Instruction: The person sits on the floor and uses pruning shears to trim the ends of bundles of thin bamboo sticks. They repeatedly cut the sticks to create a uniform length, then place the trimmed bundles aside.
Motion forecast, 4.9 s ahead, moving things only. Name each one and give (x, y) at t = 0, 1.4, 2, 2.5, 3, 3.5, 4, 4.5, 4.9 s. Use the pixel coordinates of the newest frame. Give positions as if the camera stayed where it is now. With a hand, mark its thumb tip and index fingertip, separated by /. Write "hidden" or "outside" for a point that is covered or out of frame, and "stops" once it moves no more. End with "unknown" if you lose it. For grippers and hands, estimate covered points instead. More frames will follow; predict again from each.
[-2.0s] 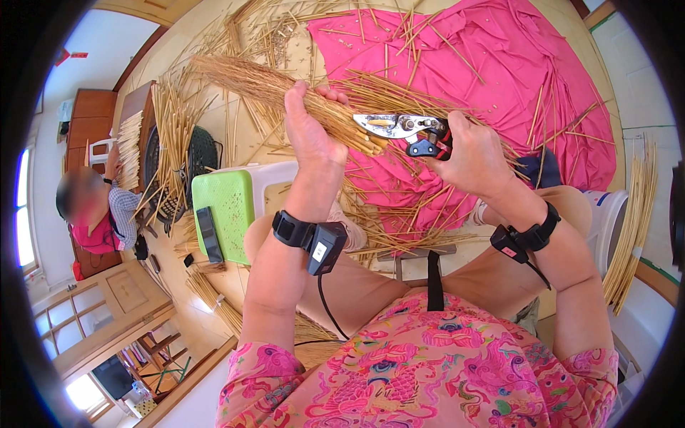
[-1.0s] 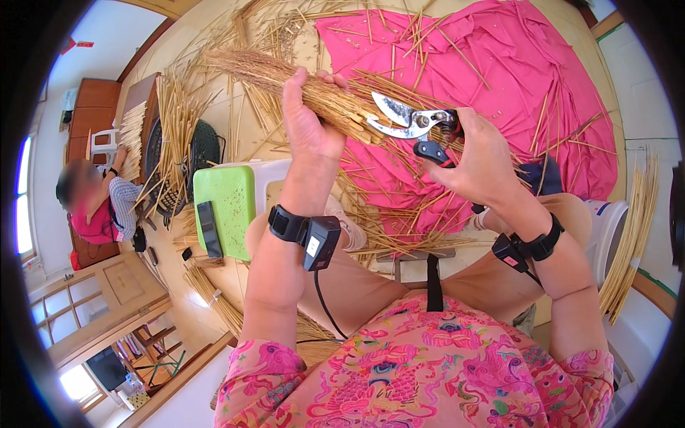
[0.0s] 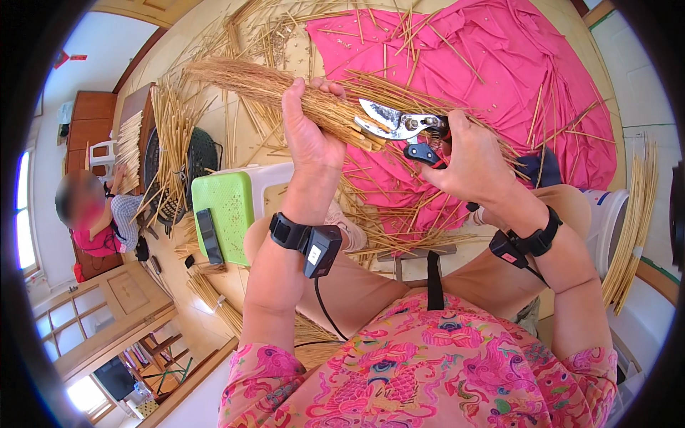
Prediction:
pruning shears with black handles: (423, 129) (420, 124) (417, 118) (432, 116) (426, 123) (419, 118) (429, 124) (424, 129) (422, 131)
right hand: (422, 164)/(450, 133) (414, 155)/(443, 129) (413, 147)/(439, 116) (433, 145)/(455, 115) (422, 149)/(449, 118) (423, 146)/(447, 118) (419, 157)/(442, 118) (417, 162)/(442, 126) (422, 165)/(439, 122)

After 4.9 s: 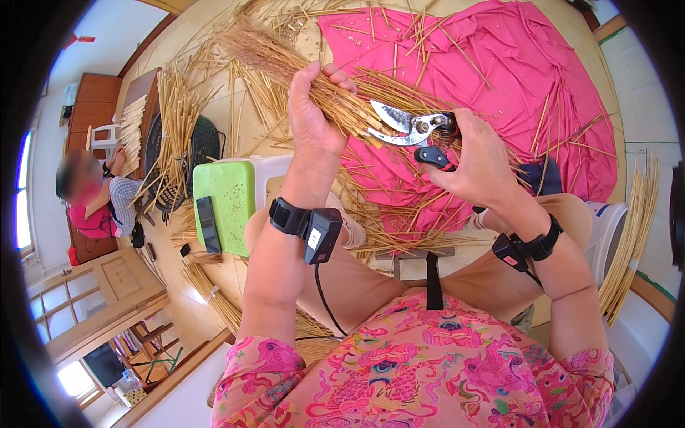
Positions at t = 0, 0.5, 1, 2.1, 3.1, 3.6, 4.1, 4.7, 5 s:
bundle of straw-colored stalks: (305, 82) (310, 79) (312, 80) (328, 78) (436, 165) (390, 154) (392, 135) (389, 129) (387, 128)
pruning shears with black handles: (432, 131) (426, 131) (427, 126) (449, 112) (465, 85) (496, 97) (463, 110) (449, 114) (445, 115)
left hand: (311, 64)/(315, 67) (320, 67)/(323, 70) (321, 62)/(325, 71) (330, 64)/(345, 57) (451, 149)/(440, 102) (366, 102)/(407, 99) (395, 102)/(393, 86) (403, 102)/(378, 83) (404, 100)/(374, 78)
right hand: (430, 164)/(449, 123) (422, 162)/(449, 131) (424, 160)/(450, 129) (432, 109)/(424, 116) (443, 107)/(443, 88) (484, 114)/(465, 99) (452, 137)/(472, 104) (443, 144)/(468, 116) (442, 145)/(469, 122)

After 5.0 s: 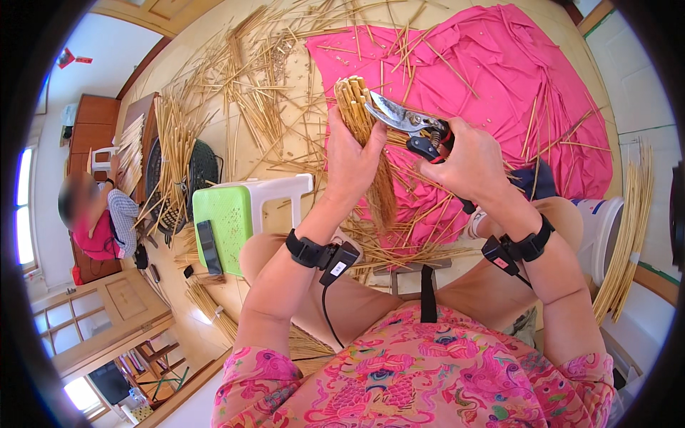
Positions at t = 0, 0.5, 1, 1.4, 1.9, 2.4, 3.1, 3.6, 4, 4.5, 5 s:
bundle of straw-colored stalks: (369, 150) (372, 146) (370, 151) (372, 162) (377, 148) (376, 148) (365, 159) (366, 157) (381, 161) (379, 182) (385, 171)
left hand: (384, 122)/(354, 102) (393, 133)/(369, 111) (394, 138)/(373, 109) (388, 150)/(391, 136) (368, 126)/(378, 108) (395, 132)/(389, 116) (386, 144)/(380, 129) (388, 141)/(377, 118) (398, 149)/(391, 130) (399, 167)/(397, 153) (404, 157)/(399, 140)
right hand: (424, 162)/(450, 136) (417, 156)/(441, 129) (420, 162)/(437, 128) (425, 164)/(440, 132) (423, 163)/(438, 133) (421, 160)/(444, 131) (432, 154)/(450, 136) (416, 152)/(438, 124) (420, 155)/(441, 126) (431, 155)/(450, 128) (418, 147)/(440, 116)

